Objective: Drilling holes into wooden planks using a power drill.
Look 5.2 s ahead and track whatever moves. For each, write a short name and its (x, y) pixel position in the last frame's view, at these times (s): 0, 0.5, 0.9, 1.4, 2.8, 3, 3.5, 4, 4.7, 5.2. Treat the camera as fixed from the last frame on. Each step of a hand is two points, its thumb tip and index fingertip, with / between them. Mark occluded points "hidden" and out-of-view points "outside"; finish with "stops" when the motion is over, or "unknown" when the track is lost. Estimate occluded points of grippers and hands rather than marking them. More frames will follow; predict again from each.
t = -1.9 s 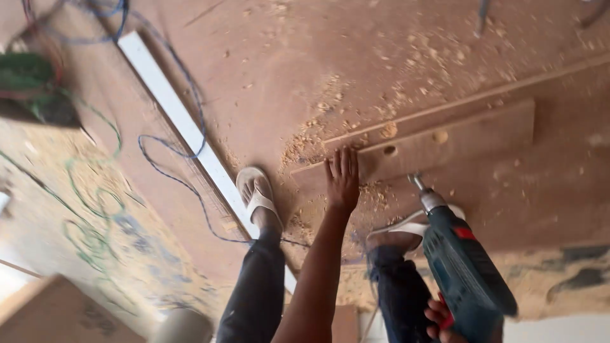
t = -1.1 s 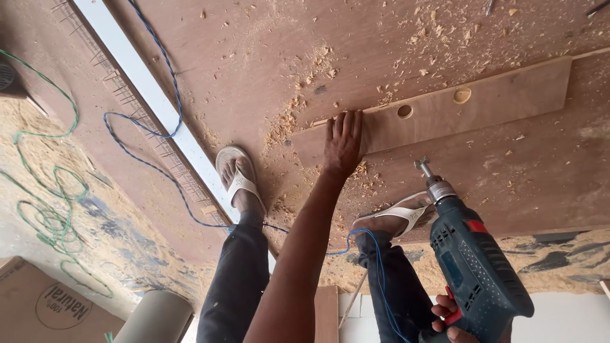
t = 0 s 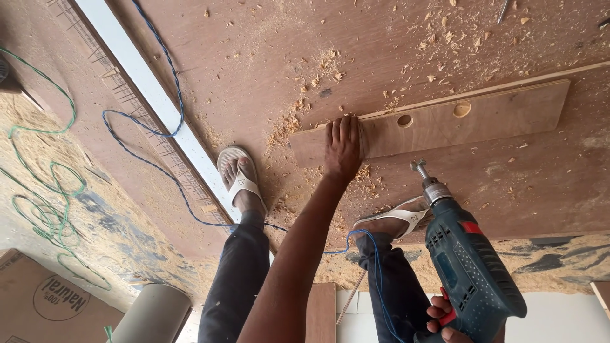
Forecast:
teal corded power drill: (467, 263) (479, 266) (474, 264) (477, 263) (451, 261) (446, 260) (456, 259) (435, 251) (549, 153) outside
short plywood plank with two holes: (433, 124) (431, 125) (431, 122) (435, 121) (425, 124) (419, 124) (437, 119) stops
left hand: (358, 147)/(356, 111) (399, 144)/(403, 104) (399, 147)/(403, 103) (400, 137)/(406, 103) (357, 156)/(344, 116) (356, 154)/(341, 116) (385, 166)/(356, 139) (414, 171)/(425, 189) (428, 142)/(427, 106) (449, 127)/(456, 89)
right hand: (454, 315)/(451, 283) (446, 322)/(457, 285) (448, 321)/(456, 283) (481, 306)/(451, 290) (435, 314)/(455, 281) (428, 317)/(445, 282) (433, 314)/(457, 280) (445, 328)/(484, 269) (530, 242)/(542, 191) outside

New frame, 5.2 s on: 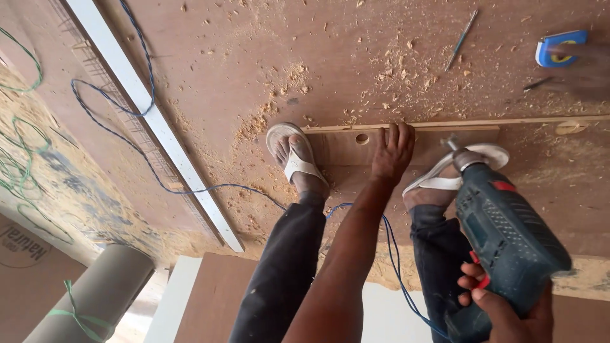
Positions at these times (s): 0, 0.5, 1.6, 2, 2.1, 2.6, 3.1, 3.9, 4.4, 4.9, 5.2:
teal corded power drill: (505, 233) (470, 218) (363, 208) (372, 196) (374, 200) (371, 197) (375, 198) (375, 241) (423, 215) (488, 222) (492, 224)
short plywood plank with two holes: (389, 146) (391, 151) (391, 151) (391, 151) (391, 151) (391, 151) (391, 151) (391, 151) (391, 151) (376, 173) (377, 170)
left hand: (400, 154)/(408, 123) (393, 166)/(391, 136) (357, 161)/(375, 169) (392, 199)/(375, 197) (393, 201)/(373, 195) (385, 183)/(377, 193) (388, 185)/(370, 192) (376, 174)/(381, 184) (352, 162)/(335, 143) (349, 166)/(343, 146) (358, 134)/(362, 122)
right hand: (484, 289)/(521, 249) (451, 286)/(477, 244) (374, 269)/(380, 208) (370, 255)/(396, 203) (368, 251)/(398, 202) (387, 249)/(395, 184) (379, 248)/(392, 186) (382, 306)/(396, 242) (412, 273)/(436, 220) (461, 288)/(484, 246) (459, 286)/(480, 248)

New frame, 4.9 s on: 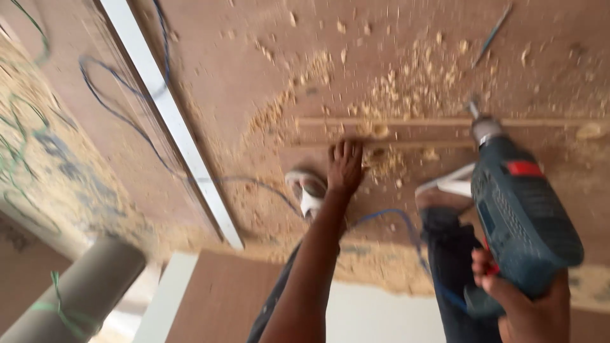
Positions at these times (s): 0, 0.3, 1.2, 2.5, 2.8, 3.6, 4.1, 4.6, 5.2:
teal corded power drill: (519, 210) (519, 214) (545, 245) outside outside outside outside outside outside
short plywood plank with two holes: (391, 165) (392, 161) (395, 168) (550, 122) outside outside outside stops
left hand: (363, 157)/(358, 135) (374, 124)/(379, 112) (357, 171)/(357, 136) (488, 162)/(461, 153) outside outside (594, 147)/outside (608, 152)/outside outside
right hand: (490, 277)/(513, 235) (483, 277)/(505, 239) (513, 302)/(512, 260) outside outside outside outside outside outside

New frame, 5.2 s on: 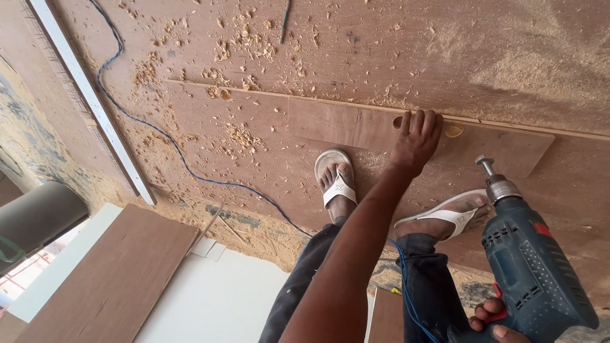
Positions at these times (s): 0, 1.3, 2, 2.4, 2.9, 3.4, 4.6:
teal corded power drill: (531, 262) (531, 252) (523, 250) (516, 247) (513, 248) (511, 251) (505, 258)
left hand: (417, 153)/(438, 113) (341, 137)/(344, 99) (340, 140)/(343, 99) (344, 147)/(341, 99) (342, 147)/(340, 99) (341, 148)/(339, 98) (419, 162)/(419, 123)
right hand: (496, 320)/(503, 281) (494, 311)/(501, 273) (494, 310)/(501, 272) (487, 309)/(495, 271) (477, 311)/(487, 273) (477, 314)/(489, 276) (468, 322)/(488, 287)

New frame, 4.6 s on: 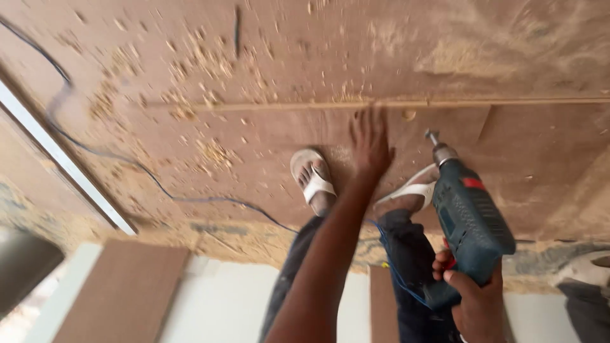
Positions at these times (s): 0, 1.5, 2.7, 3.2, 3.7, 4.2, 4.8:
teal corded power drill: (469, 217) (376, 172) (378, 174) (376, 178) (439, 159) (473, 157) (394, 163)
left hand: (388, 146)/(383, 112) (321, 119)/(322, 105) (321, 121)/(320, 99) (322, 124)/(322, 101) (378, 131)/(386, 100) (384, 123)/(390, 97) (357, 126)/(359, 139)
right hand: (448, 276)/(460, 244) (380, 230)/(398, 175) (376, 226)/(397, 174) (377, 226)/(399, 173) (418, 222)/(441, 183) (445, 220)/(475, 177) (397, 219)/(417, 167)

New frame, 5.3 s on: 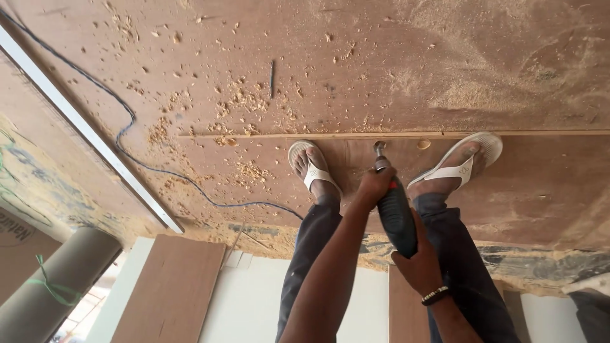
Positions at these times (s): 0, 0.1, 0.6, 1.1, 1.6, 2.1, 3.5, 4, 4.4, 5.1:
teal corded power drill: (396, 210) (396, 210) (388, 201) (390, 200) (390, 200) (390, 200) (400, 208) (398, 209) (391, 211) (415, 201)
left hand: (392, 170)/(388, 177) (394, 170)/(388, 177) (397, 185)/(390, 190) (398, 183)/(393, 185) (398, 184)/(391, 188) (398, 183)/(393, 188) (392, 156)/(406, 174) (392, 158)/(399, 174) (383, 158)/(391, 172) (355, 160)/(355, 132)
right hand: (395, 253)/(411, 208) (395, 251)/(413, 206) (390, 244)/(409, 198) (390, 240)/(408, 191) (391, 242)/(408, 193) (390, 241)/(408, 192) (400, 257)/(422, 213) (398, 258)/(419, 214) (395, 256)/(413, 208) (403, 246)/(429, 202)

